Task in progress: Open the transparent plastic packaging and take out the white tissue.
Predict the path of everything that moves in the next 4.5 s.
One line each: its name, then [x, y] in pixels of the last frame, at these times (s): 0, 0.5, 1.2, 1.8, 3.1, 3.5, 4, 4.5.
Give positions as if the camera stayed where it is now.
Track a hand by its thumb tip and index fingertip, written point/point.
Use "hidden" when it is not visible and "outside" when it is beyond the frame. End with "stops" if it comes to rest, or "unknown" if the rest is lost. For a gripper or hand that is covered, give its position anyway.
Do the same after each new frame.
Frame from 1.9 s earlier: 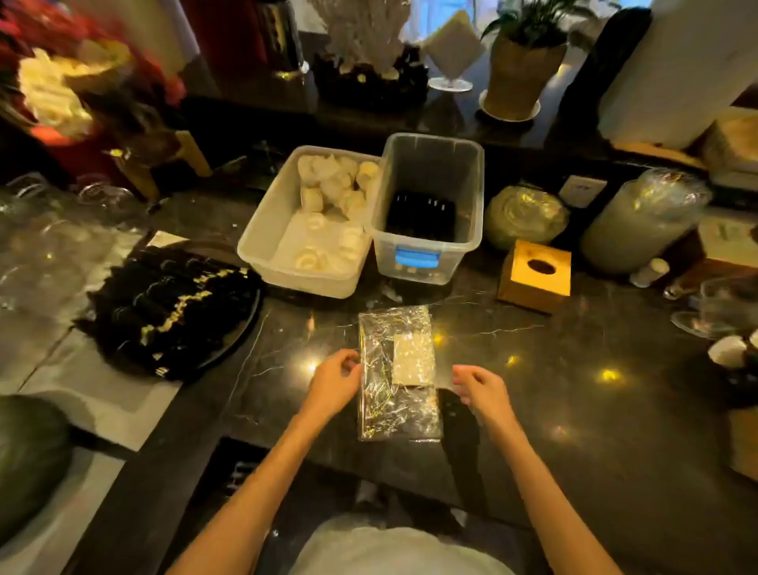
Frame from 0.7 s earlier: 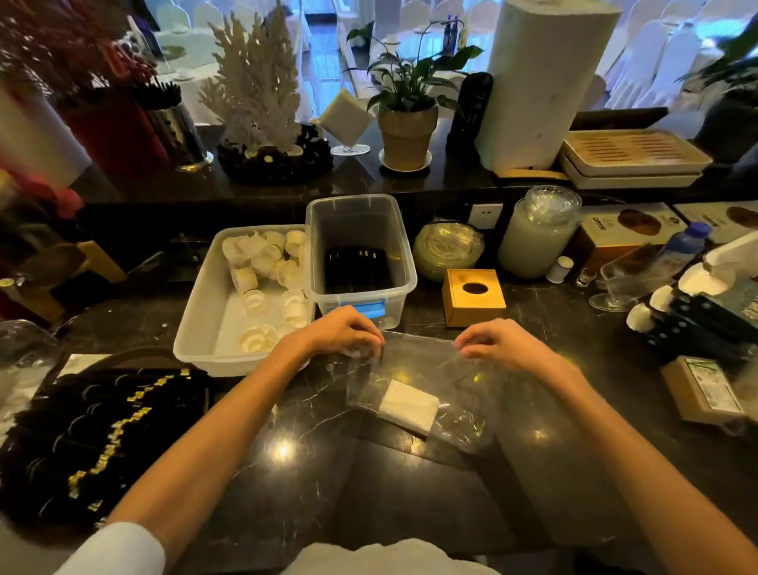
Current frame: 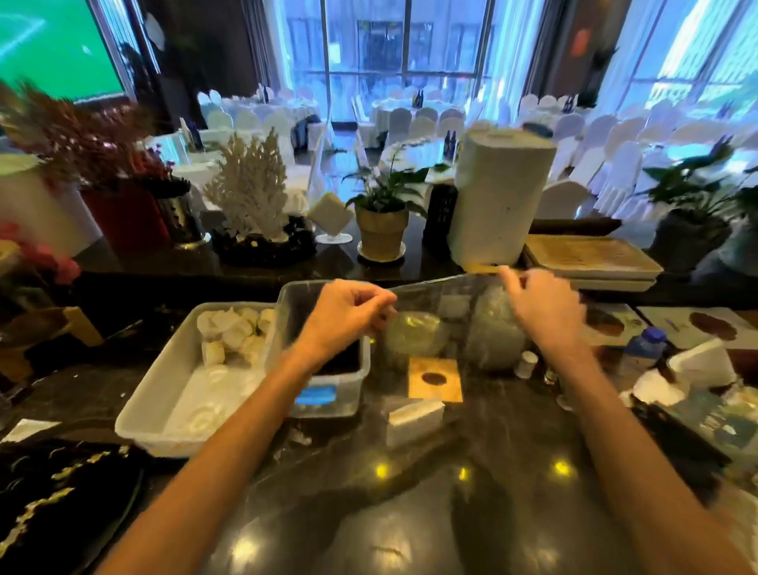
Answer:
transparent plastic packaging: [444, 356] [440, 358] [469, 305] [428, 287] [450, 255] [423, 254] [454, 270] [469, 272]
white tissue stack: [415, 422] [444, 441] [445, 389] [403, 355] [421, 341] [428, 327] [437, 346] [484, 350]
left hand: [390, 297]/[395, 304] [495, 315]/[481, 321] [401, 206]/[417, 210] [423, 205]/[440, 196] [365, 173]/[385, 162] [373, 192]/[377, 155] [397, 132]/[416, 133] [481, 178]/[489, 144]
right hand: [500, 268]/[519, 283] [435, 284]/[424, 233] [523, 228]/[506, 224] [425, 182]/[422, 177] [522, 217]/[553, 189] [453, 226]/[464, 179] [495, 229]/[511, 184] [495, 234]/[518, 187]

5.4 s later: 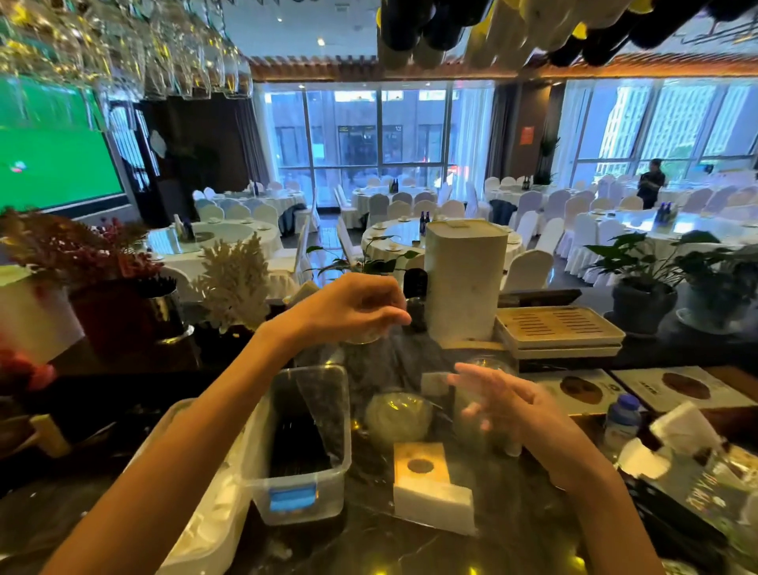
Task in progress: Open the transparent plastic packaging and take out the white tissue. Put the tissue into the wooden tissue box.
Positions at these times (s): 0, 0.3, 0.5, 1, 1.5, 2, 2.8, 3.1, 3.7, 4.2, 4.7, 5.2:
transparent plastic packaging: [415, 421] [410, 461] [404, 537] outside [392, 564] outside outside outside outside [354, 557] outside outside
white tissue stack: [434, 506] [421, 529] outside outside outside outside outside outside outside [503, 489] outside outside
left hand: [409, 316]/[401, 318] [410, 386]/[402, 390] [409, 471]/[403, 474] [424, 506]/[421, 499] [401, 486]/[399, 478] [404, 530]/[396, 520] [420, 555]/[419, 542] [420, 561]/[418, 549] [381, 514]/[386, 489] [330, 498]/[348, 481] outside outside
right hand: [484, 375]/[457, 366] [488, 425]/[458, 425] [482, 495]/[466, 486] [440, 543]/[425, 513] outside outside outside outside outside [506, 480]/[482, 472] outside outside

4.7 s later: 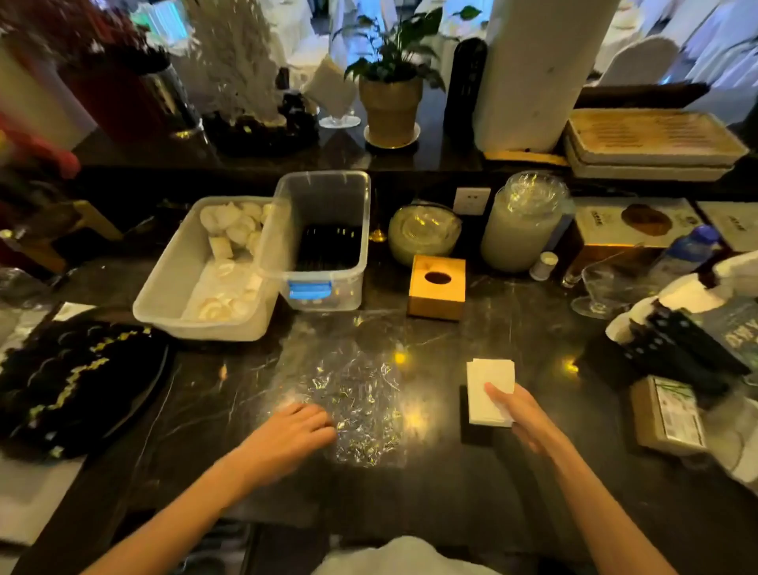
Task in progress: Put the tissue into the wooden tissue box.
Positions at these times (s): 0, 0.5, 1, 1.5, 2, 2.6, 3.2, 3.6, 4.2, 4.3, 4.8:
transparent plastic packaging: [343, 389] [343, 393] [330, 396] stops
white tissue stack: [490, 391] [494, 409] [496, 410] [498, 411] [498, 411] [498, 411] [498, 411] [498, 411] [497, 405] [498, 405] [542, 406]
wooden tissue box: [437, 287] [437, 287] [437, 287] [437, 287] [437, 288] [435, 393] [437, 396] [436, 391] stops
left hand: [302, 467]/[328, 452] [340, 447]/[353, 408] [330, 436]/[335, 399] [406, 279]/[399, 276] [416, 282]/[421, 282] [406, 396]/[408, 379] [400, 398]/[404, 382] [402, 397]/[402, 380] [511, 426]/[477, 398] [510, 430]/[481, 405] [529, 418]/[522, 370]
right hand: [485, 385]/[483, 382] [489, 405]/[516, 399] [494, 408]/[520, 389] [470, 289]/[475, 285] [458, 289]/[458, 284] [459, 401]/[456, 382] [456, 364]/[445, 351] [452, 331]/[452, 318] [510, 427]/[507, 431] [510, 434]/[505, 429] [560, 419]/[549, 397]

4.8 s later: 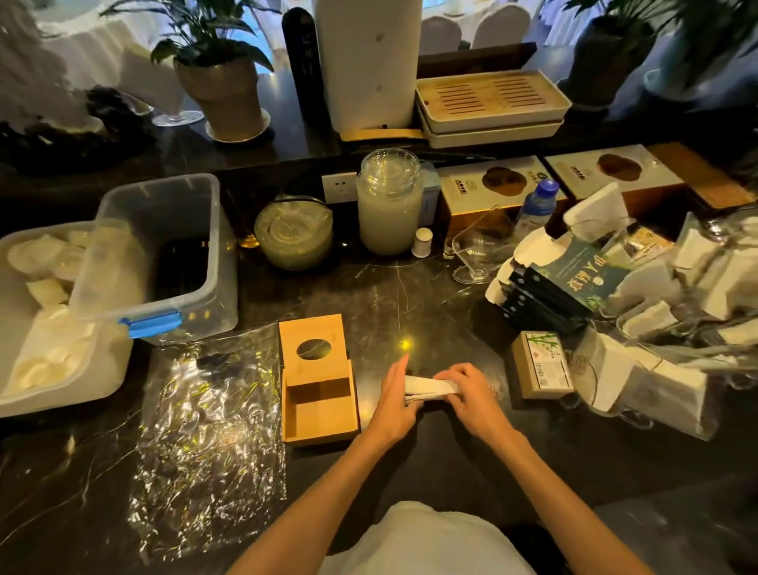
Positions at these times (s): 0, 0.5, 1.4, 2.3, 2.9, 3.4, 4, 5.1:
white tissue stack: [430, 388] [431, 387] [405, 395] [316, 418] [306, 415] [304, 416] [314, 414] [320, 404]
left hand: [419, 403]/[407, 356] [417, 393]/[418, 377] [292, 377]/[295, 358] [284, 427]/[285, 383] [283, 429]/[281, 382] [284, 429]/[282, 382] [288, 420]/[282, 381] [287, 406]/[271, 380]
right hand: [448, 396]/[435, 377] [447, 395]/[451, 365] [410, 396]/[395, 391] [322, 411]/[313, 403] [305, 415]/[310, 397] [306, 419]/[304, 399] [343, 373]/[328, 368] [345, 387]/[361, 358]

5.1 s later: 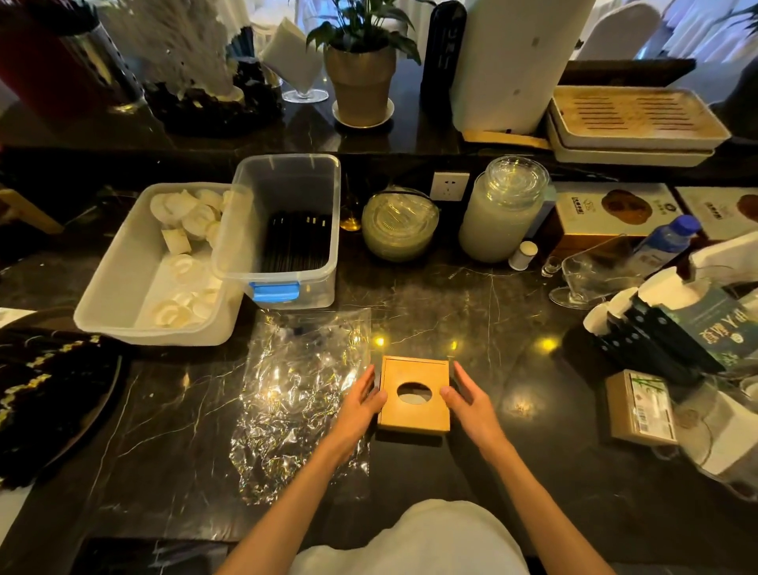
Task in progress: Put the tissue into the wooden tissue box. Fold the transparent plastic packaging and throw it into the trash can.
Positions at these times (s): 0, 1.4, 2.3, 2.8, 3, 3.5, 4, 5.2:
transparent plastic packaging: [303, 401] [303, 401] [351, 381] [433, 327] [414, 352] [414, 317] [457, 240] [411, 254]
wooden tissue box: [415, 395] [415, 297] stops
left hand: [387, 393]/[369, 365] [272, 365]/[271, 359] [289, 380]/[293, 375] [297, 349]/[322, 335] [326, 327]/[344, 319] [331, 292]/[341, 292] [430, 224]/[440, 183] [342, 243]/[350, 222]
right hand: [443, 388]/[457, 361] [410, 376]/[405, 376] [416, 381]/[415, 368] [550, 342]/[528, 322] [500, 319]/[488, 311] [503, 263]/[477, 261] [457, 184]/[411, 133] [479, 237]/[461, 211]

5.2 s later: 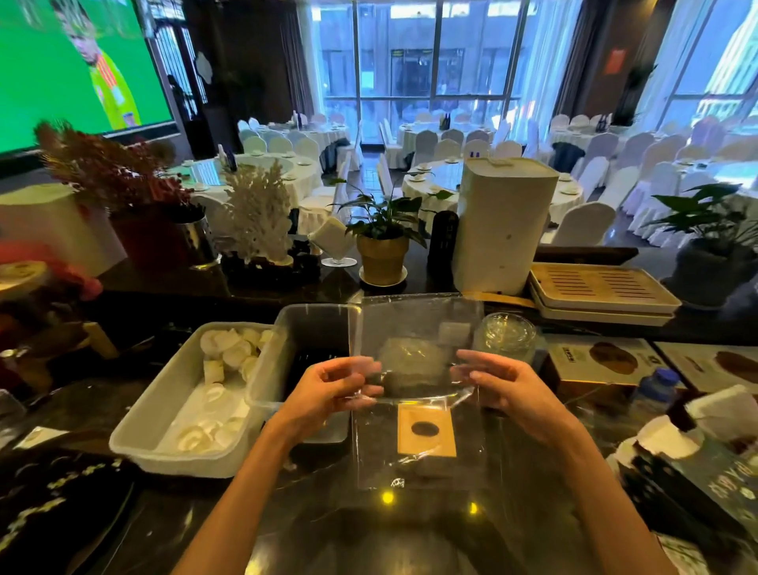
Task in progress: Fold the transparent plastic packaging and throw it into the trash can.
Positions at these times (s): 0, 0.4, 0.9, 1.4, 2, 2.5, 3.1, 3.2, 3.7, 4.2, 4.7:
transparent plastic packaging: [419, 389] [430, 398] [408, 384] [393, 392] [412, 453] [465, 549] outside outside outside outside outside
left hand: [365, 377]/[371, 361] [359, 357]/[372, 360] [326, 386]/[342, 358] [373, 392]/[366, 369] [388, 451]/[390, 442] [400, 517]/[422, 529] outside outside outside outside outside
right hand: [473, 377]/[457, 356] [492, 354]/[471, 335] [451, 359]/[440, 322] [461, 365]/[449, 361] [441, 460]/[436, 434] [538, 524]/[511, 498] outside outside outside outside outside

